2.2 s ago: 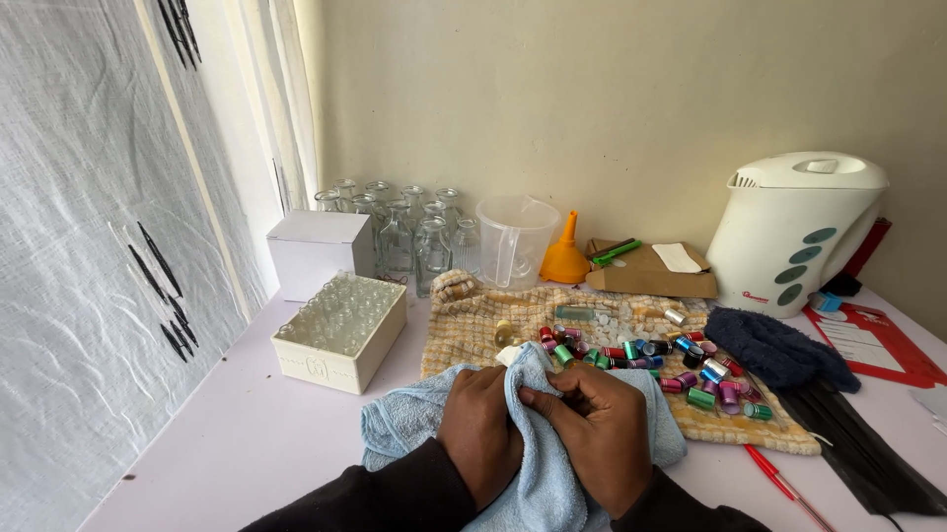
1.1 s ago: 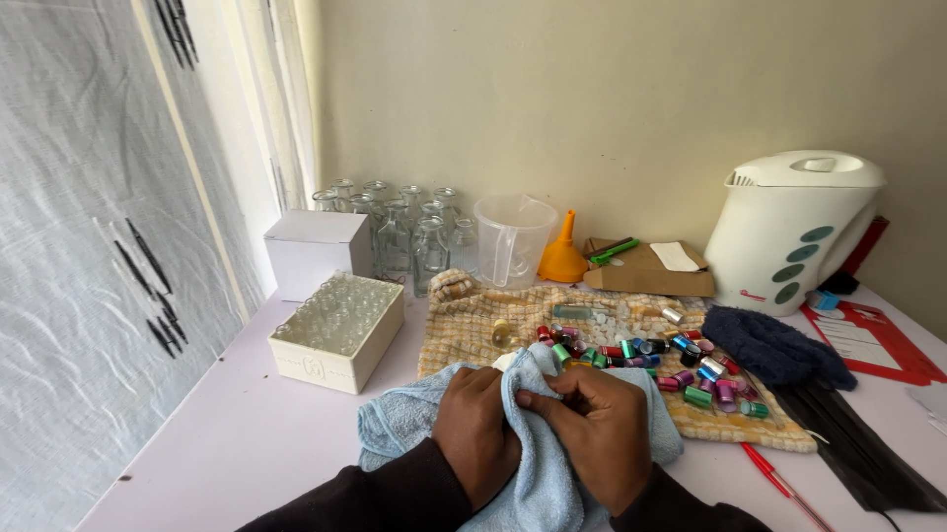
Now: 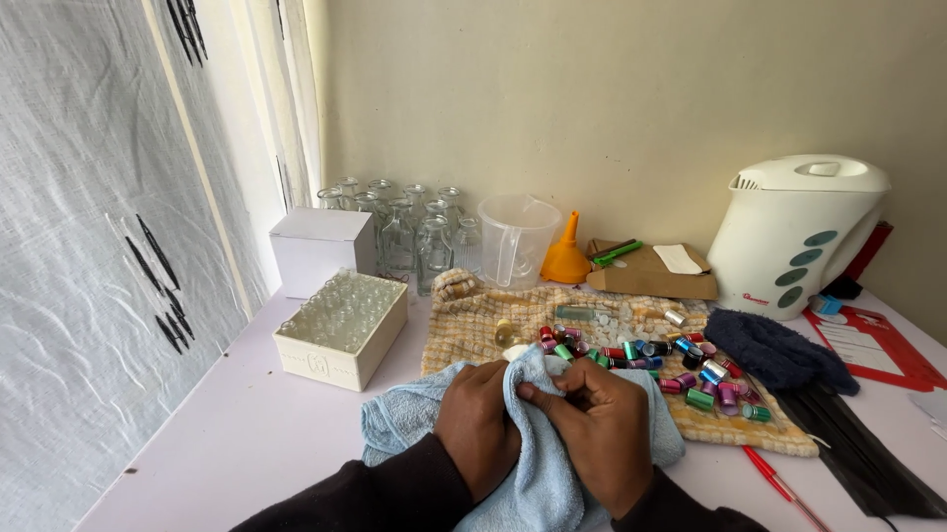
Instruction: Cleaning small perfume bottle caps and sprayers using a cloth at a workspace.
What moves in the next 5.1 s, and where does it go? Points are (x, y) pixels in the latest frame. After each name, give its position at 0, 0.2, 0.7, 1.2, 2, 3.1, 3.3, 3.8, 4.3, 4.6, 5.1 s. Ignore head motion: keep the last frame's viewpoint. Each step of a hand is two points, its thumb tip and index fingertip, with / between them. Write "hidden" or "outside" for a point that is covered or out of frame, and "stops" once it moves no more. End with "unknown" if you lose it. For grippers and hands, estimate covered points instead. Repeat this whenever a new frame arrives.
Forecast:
small clear plastic cap: hidden (519, 343) hidden hidden hidden hidden (535, 346) hidden hidden hidden (536, 360)
left hand: (507, 397)/(511, 406) (516, 352)/(518, 365) (528, 381)/(499, 412) (522, 363)/(532, 364) (526, 388)/(536, 394) (539, 366)/(533, 380) (533, 346)/(529, 356) (529, 363)/(525, 377) (537, 357)/(533, 374) (547, 370)/(549, 387) (535, 357)/(530, 376)
right hand: (524, 389)/(564, 410) (548, 365)/(567, 384) (545, 384)/(543, 377) (553, 367)/(561, 394) (559, 364)/(562, 397) (591, 353)/(565, 358) (534, 384)/(543, 370) (590, 351)/(585, 334) (557, 364)/(566, 309) (563, 364)/(557, 346) (557, 370)/(551, 346)

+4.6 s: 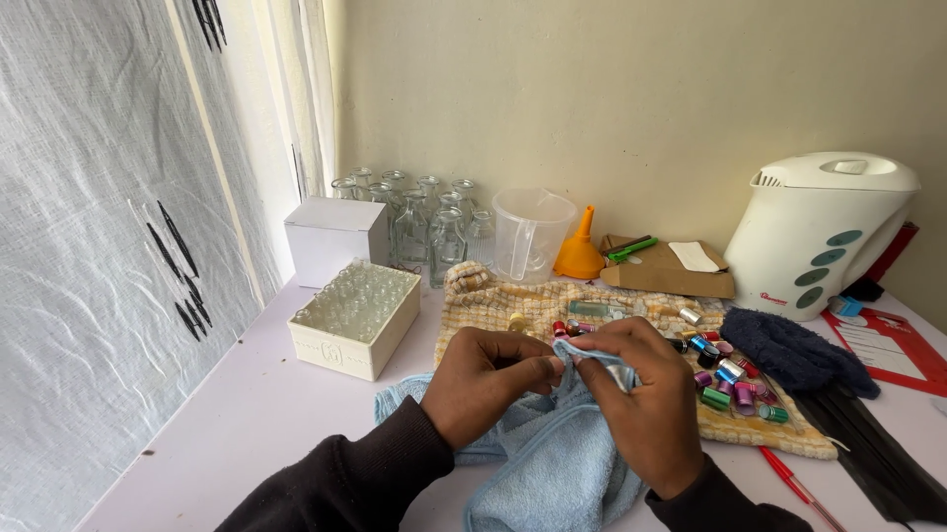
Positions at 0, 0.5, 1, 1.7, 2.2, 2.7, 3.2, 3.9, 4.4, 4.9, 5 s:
small clear plastic cap: hidden (550, 352) (552, 353) (546, 347) (551, 352) (538, 361) (544, 362) (544, 364) (541, 370) hidden hidden
left hand: (561, 362)/(562, 379) (549, 350)/(543, 368) (554, 355)/(555, 361) (549, 348)/(545, 368) (551, 352)/(544, 372) (542, 367)/(542, 382) (541, 363)/(533, 387) (543, 367)/(551, 382) (537, 368)/(532, 400) (541, 376)/(539, 406) (539, 375)/(529, 407)
right hand: (577, 357)/(571, 339) (571, 363)/(564, 339) (558, 369)/(554, 362) (546, 379)/(555, 358) (551, 375)/(554, 369) (549, 379)/(547, 366) (556, 375)/(544, 359) (555, 373)/(554, 367) (554, 376)/(549, 371) (549, 385)/(546, 383) (551, 384)/(549, 387)

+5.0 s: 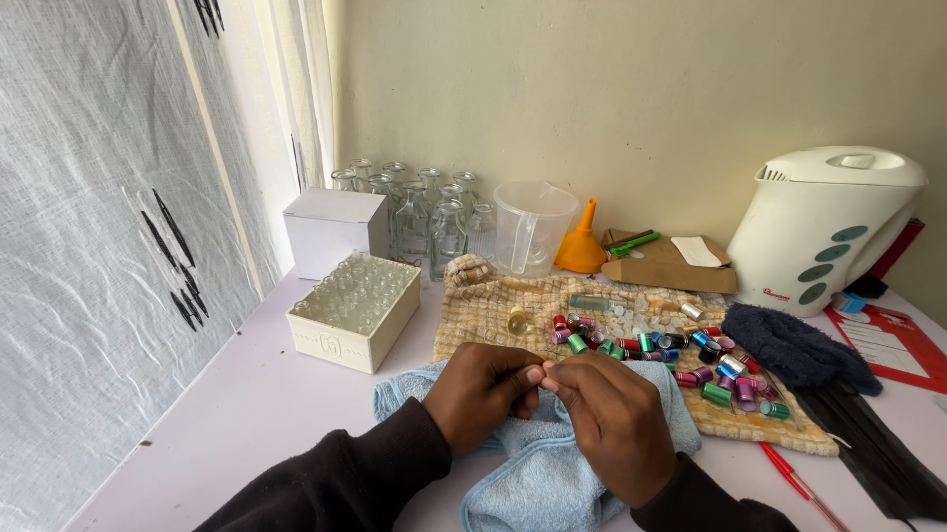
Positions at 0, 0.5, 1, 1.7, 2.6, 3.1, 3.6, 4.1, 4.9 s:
left hand: (541, 370)/(530, 403) (545, 368)/(549, 370) (537, 357)/(538, 376) (544, 366)/(539, 390) (550, 365)/(533, 396) (548, 372)/(537, 403) (545, 367)/(527, 390) (543, 370)/(530, 389) (545, 356)/(535, 382)
right hand: (553, 379)/(551, 382) (552, 369)/(560, 366) (550, 377)/(544, 362) (549, 384)/(542, 358) (555, 374)/(550, 366) (546, 385)/(548, 386) (547, 379)/(548, 369) (545, 382)/(542, 363) (556, 376)/(556, 374)

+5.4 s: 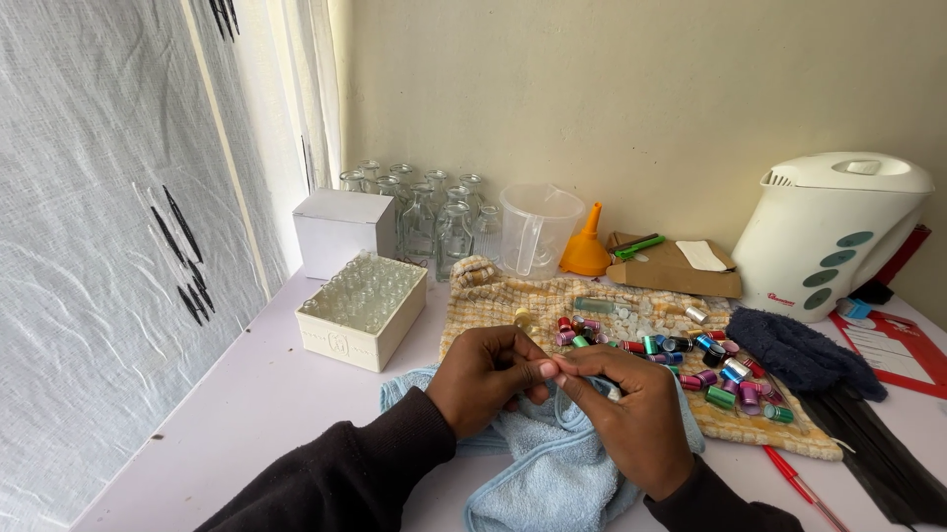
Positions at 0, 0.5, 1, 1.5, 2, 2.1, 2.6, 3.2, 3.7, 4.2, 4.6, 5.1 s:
left hand: (555, 367)/(546, 373) (556, 357)/(548, 381) (556, 359)/(541, 385) (556, 381)/(523, 387) (560, 369)/(539, 365) (555, 357)/(540, 374) (553, 358)/(555, 384) (547, 362)/(541, 388) (547, 370)/(542, 396) (522, 385)/(550, 378) (540, 378)/(557, 357) (550, 352)/(556, 385)
right hand: (556, 379)/(552, 363) (564, 369)/(558, 362) (562, 371)/(554, 371) (552, 384)/(549, 390) (567, 362)/(556, 362) (568, 362)/(558, 359) (569, 365)/(569, 363) (561, 369)/(563, 343) (564, 377)/(569, 376) (556, 378)/(569, 389) (561, 364)/(570, 372) (571, 368)/(572, 361)

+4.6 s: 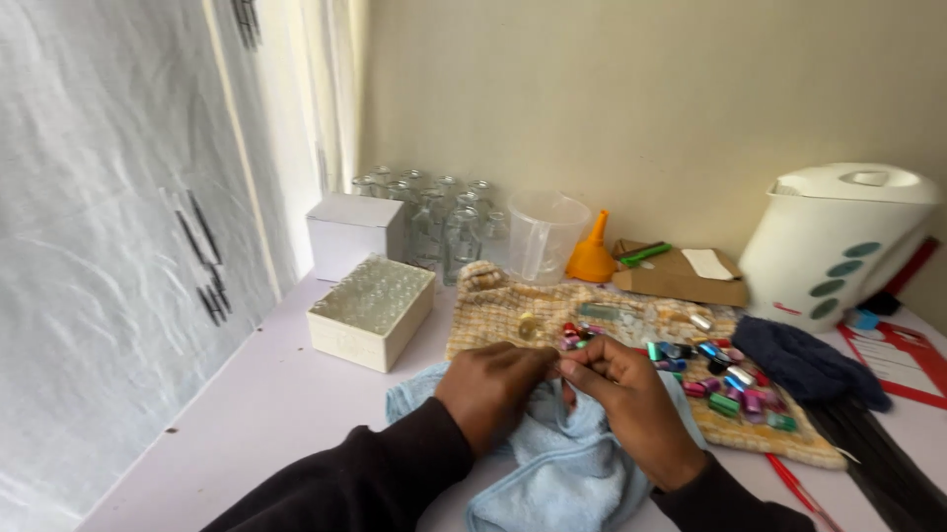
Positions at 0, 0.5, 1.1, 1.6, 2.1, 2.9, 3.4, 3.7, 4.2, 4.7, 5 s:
light blue cloth: (558, 451) (549, 448) (549, 448) (548, 446) (550, 445) (552, 445) (553, 440) (550, 433) stops
left hand: (539, 381)/(557, 360) (550, 355)/(556, 387) (550, 367)/(548, 391) (539, 371)/(540, 388) (525, 388)/(549, 373) (549, 362)/(550, 379) (548, 364)/(554, 365) (546, 371)/(553, 371) (562, 374)/(559, 373) (552, 357)/(546, 382) (557, 363)/(544, 398)
right hand: (561, 367)/(569, 375) (570, 371)/(572, 365) (564, 376)/(569, 373) (552, 373)/(560, 389) (553, 371)/(567, 393) (567, 368)/(558, 356) (564, 364)/(563, 376) (562, 367)/(554, 378) (565, 367)/(572, 398) (557, 377)/(553, 361) (557, 381)/(556, 379)

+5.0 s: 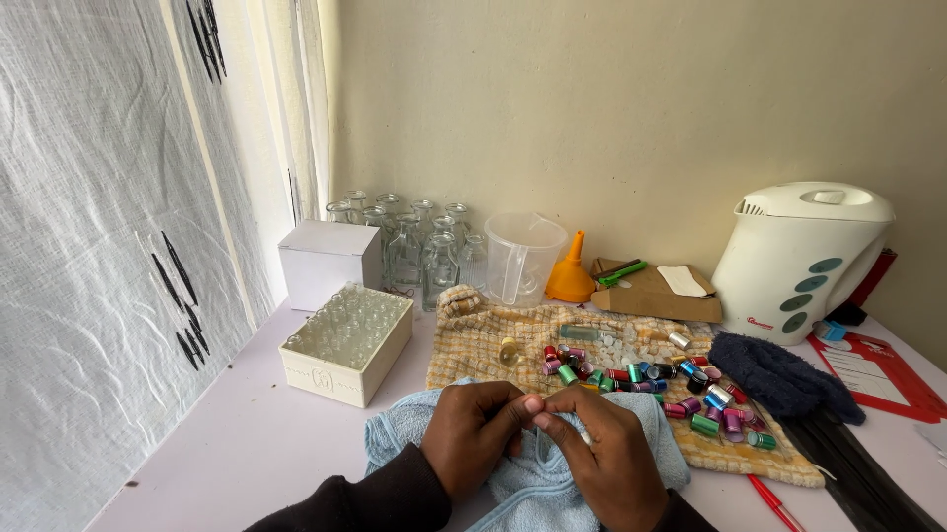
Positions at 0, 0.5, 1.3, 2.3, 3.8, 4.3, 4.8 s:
left hand: (540, 398)/(529, 434) (531, 386)/(533, 426) (543, 393)/(541, 390) (545, 407)/(538, 419) (546, 392)/(539, 411) (536, 386)/(530, 408) (536, 383)/(520, 410)
right hand: (541, 415)/(541, 413) (546, 405)/(544, 400) (554, 391)/(542, 390) (553, 384)/(550, 414) (542, 413)/(539, 395) (540, 407)/(531, 392) (538, 406)/(540, 389)

